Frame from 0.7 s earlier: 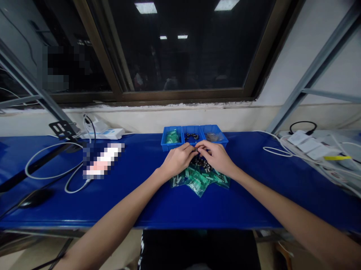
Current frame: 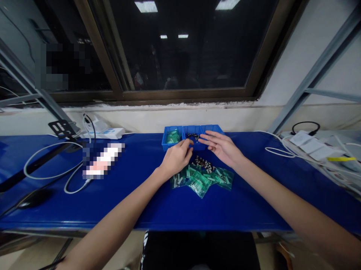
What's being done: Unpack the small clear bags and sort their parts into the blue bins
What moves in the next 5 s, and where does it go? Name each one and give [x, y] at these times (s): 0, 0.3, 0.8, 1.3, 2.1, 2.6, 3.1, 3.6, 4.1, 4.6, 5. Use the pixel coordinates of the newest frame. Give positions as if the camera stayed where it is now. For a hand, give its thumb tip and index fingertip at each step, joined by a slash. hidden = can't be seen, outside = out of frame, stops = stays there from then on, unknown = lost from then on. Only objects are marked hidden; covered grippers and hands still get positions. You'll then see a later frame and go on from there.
left hand: [191, 148]/[193, 146] [193, 155]/[194, 154] [194, 158]/[196, 155] [195, 158]/[195, 157] [193, 157]/[194, 155] [196, 152]/[197, 149] [197, 154]/[198, 151] [196, 150]/[196, 152] [196, 154]/[196, 156] [197, 153]/[196, 151] [194, 150]/[196, 152]
right hand: [207, 138]/[205, 133] [203, 152]/[200, 152] [200, 156]/[197, 159] [200, 157]/[197, 161] [199, 157]/[196, 160] [199, 154]/[197, 154] [199, 150]/[198, 151] [198, 154]/[198, 158] [198, 152]/[197, 153] [199, 153]/[197, 156] [198, 151]/[200, 150]

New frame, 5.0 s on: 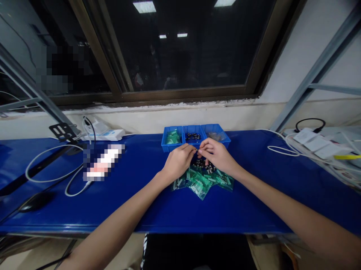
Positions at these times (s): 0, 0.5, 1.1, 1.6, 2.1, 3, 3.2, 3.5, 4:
small black and silver part: hidden hidden hidden [197, 160] [197, 153] stops
left hand: [195, 151]/[197, 153] [195, 155]/[197, 155] [196, 161]/[197, 161] [195, 159]/[194, 161] [197, 153]/[195, 155] stops
right hand: [198, 151]/[201, 150] [205, 139]/[202, 132] [201, 159]/[200, 162] [201, 159]/[200, 162] [199, 156]/[197, 158] [200, 150]/[199, 154] [200, 152]/[198, 156] [197, 155]/[202, 160] [198, 153]/[202, 161]

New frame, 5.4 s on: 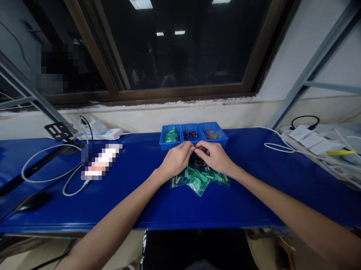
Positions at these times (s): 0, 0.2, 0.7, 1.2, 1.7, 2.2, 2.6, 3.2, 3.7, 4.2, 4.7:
small black and silver part: hidden hidden hidden hidden hidden [194, 158] [194, 152] [193, 150] [195, 150] [193, 150] [196, 151]
left hand: [194, 148]/[193, 151] [194, 148]/[192, 154] [195, 152]/[193, 154] [196, 162]/[195, 157] [192, 159]/[194, 156] [190, 158]/[192, 159] [194, 152]/[193, 151] [193, 151]/[197, 150] [196, 150]/[194, 154] [191, 148]/[195, 149] [197, 152]/[195, 156]
right hand: [195, 150]/[198, 154] [195, 149]/[196, 149] [201, 142]/[202, 143] [201, 147]/[199, 148] [199, 158]/[198, 159] [199, 157]/[197, 160] [196, 154]/[195, 156] [196, 150]/[198, 156] [197, 151]/[195, 151] [194, 153]/[196, 155] [195, 149]/[197, 151]

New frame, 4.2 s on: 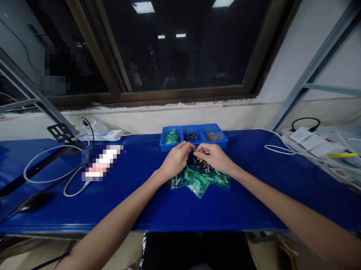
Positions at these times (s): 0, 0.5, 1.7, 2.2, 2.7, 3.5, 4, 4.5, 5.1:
left hand: [191, 149]/[195, 151] [197, 154]/[195, 157] [193, 154]/[196, 150] [194, 151]/[196, 152] [195, 152]/[194, 158] [195, 159]/[195, 156] [193, 160]/[194, 159] [192, 160]/[193, 159] [192, 157]/[191, 158]
right hand: [194, 154]/[197, 156] [195, 150]/[197, 152] [195, 153]/[196, 155] [195, 150]/[198, 154] [197, 151]/[199, 150] [202, 145]/[199, 144] [199, 158]/[196, 161] [199, 157]/[194, 158] [196, 157]/[193, 156]

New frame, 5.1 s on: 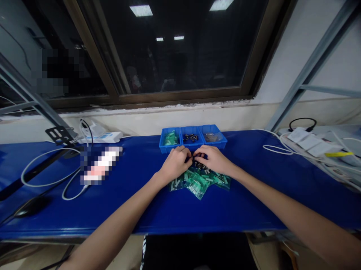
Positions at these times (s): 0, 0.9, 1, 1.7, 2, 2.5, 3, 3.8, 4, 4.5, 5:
left hand: [191, 158]/[191, 159] [192, 156]/[193, 154] [192, 155]/[193, 154] [193, 153]/[195, 151] [192, 152]/[195, 151] [195, 155]/[193, 157] [195, 152]/[193, 154] [196, 156]/[195, 158] [197, 157]/[197, 159] [189, 152]/[192, 152] [196, 163]/[194, 160]
right hand: [196, 158]/[193, 157] [197, 156]/[195, 157] [197, 156]/[195, 158] [197, 152]/[197, 158] [195, 154]/[196, 160] [195, 152]/[196, 152] [194, 157]/[195, 158] [195, 152]/[197, 154] [196, 155]/[199, 156] [202, 141]/[203, 141] [200, 158]/[198, 159]

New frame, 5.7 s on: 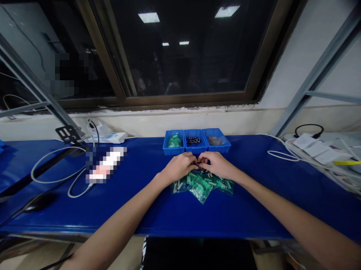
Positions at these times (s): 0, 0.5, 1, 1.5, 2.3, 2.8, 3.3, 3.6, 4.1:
small black and silver part: hidden [198, 164] [198, 164] [197, 157] [197, 156] [197, 155] [197, 158] [196, 157] [197, 154]
left hand: [197, 167]/[196, 165] [196, 165]/[195, 165] [195, 164]/[196, 164] [196, 161]/[195, 160] [195, 157]/[197, 156] [198, 159]/[196, 160] [197, 156]/[196, 157] [195, 156]/[196, 157] [198, 159]/[196, 162]
right hand: [201, 165]/[199, 166] [200, 165]/[198, 165] [200, 164]/[199, 164] [199, 158]/[198, 159] [198, 158]/[199, 160] [199, 155]/[198, 157] [197, 160]/[196, 161] [197, 157]/[197, 162] [200, 154]/[197, 154]

